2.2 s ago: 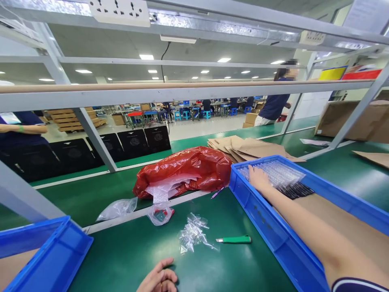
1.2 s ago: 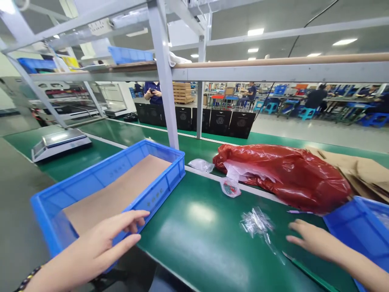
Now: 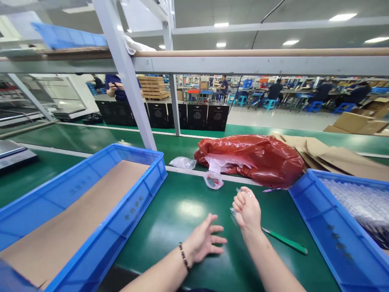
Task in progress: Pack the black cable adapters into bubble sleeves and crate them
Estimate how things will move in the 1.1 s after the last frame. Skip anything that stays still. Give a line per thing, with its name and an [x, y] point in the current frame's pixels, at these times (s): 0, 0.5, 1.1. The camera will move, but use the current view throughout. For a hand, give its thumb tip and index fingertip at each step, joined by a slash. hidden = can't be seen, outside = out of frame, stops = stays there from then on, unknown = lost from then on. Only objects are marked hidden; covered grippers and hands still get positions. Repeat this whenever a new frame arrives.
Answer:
left hand: [209, 211]/[218, 217] [199, 193]/[206, 196] [192, 175]/[193, 172]
right hand: [241, 191]/[241, 192] [204, 212]/[198, 200] [200, 169]/[195, 169]

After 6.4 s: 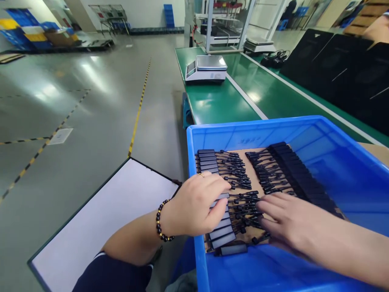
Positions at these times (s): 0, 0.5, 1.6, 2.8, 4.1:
black cable adapter: hidden hidden hidden [365, 217] [306, 221]
left hand: [223, 199]/[232, 191] [220, 199]/[232, 183] [222, 198]/[234, 178] [222, 200]/[232, 180] [222, 198]/[232, 181]
right hand: [271, 235]/[270, 229] [243, 249]/[212, 216] [253, 199]/[249, 200] [326, 207]/[321, 207] [318, 220]/[310, 217]

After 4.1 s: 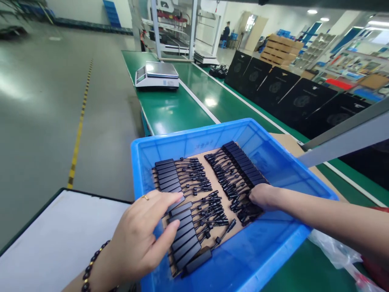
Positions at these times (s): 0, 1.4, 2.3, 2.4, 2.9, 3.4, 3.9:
bunch of black cable adapters: [194, 228] [192, 243] outside outside outside outside outside
black cable adapter: [199, 261] [199, 261] hidden outside outside outside outside
right hand: [261, 204]/[256, 203] [214, 227]/[185, 210] outside/[324, 219] unknown

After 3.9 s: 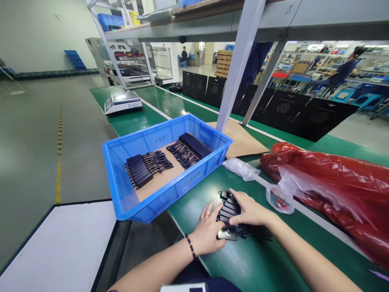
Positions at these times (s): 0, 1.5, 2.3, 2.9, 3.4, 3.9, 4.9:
bunch of black cable adapters: [232, 211] [291, 183] [234, 199] [232, 199] [232, 195] [230, 195] [227, 194]
black cable adapter: [228, 234] [223, 243] [227, 243] [225, 246] [231, 227] [232, 222] [231, 225]
left hand: [222, 242]/[224, 230] [222, 253]/[221, 242] [226, 246]/[223, 245] [223, 250]/[221, 248] [226, 233]/[232, 231] [229, 226]/[232, 225] [227, 229]/[231, 227]
right hand: [231, 218]/[229, 190] [288, 184]/[281, 155] [230, 209]/[228, 181] [235, 211]/[229, 182] [237, 209]/[229, 182] [238, 214]/[228, 183] [227, 203]/[229, 197]

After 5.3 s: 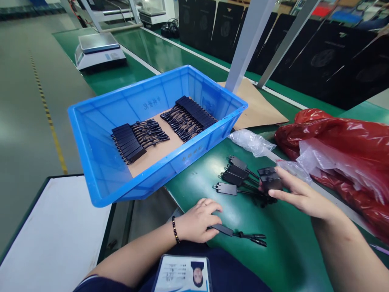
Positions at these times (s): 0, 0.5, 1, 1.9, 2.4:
bunch of black cable adapters: [246, 178] [242, 187] [237, 188] [239, 182] [239, 184]
left hand: [218, 231]/[221, 228] [223, 191]/[220, 182] [223, 195]/[225, 188] [226, 201]/[234, 184] [226, 201]/[236, 175]
right hand: [269, 191]/[261, 178] [247, 216]/[241, 207] [234, 208]/[228, 198] [248, 181]/[243, 171] [241, 177]/[238, 173]

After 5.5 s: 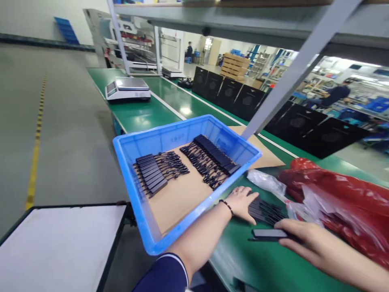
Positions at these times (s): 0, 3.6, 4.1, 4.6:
bunch of black cable adapters: [267, 215] hidden hidden [260, 241]
bunch of black cable adapters: [156, 172] [155, 178] [162, 166] [367, 133]
right hand: [285, 241]/[284, 239] [159, 193]/[142, 173] [166, 178]/[147, 145] [386, 150]/[303, 128]

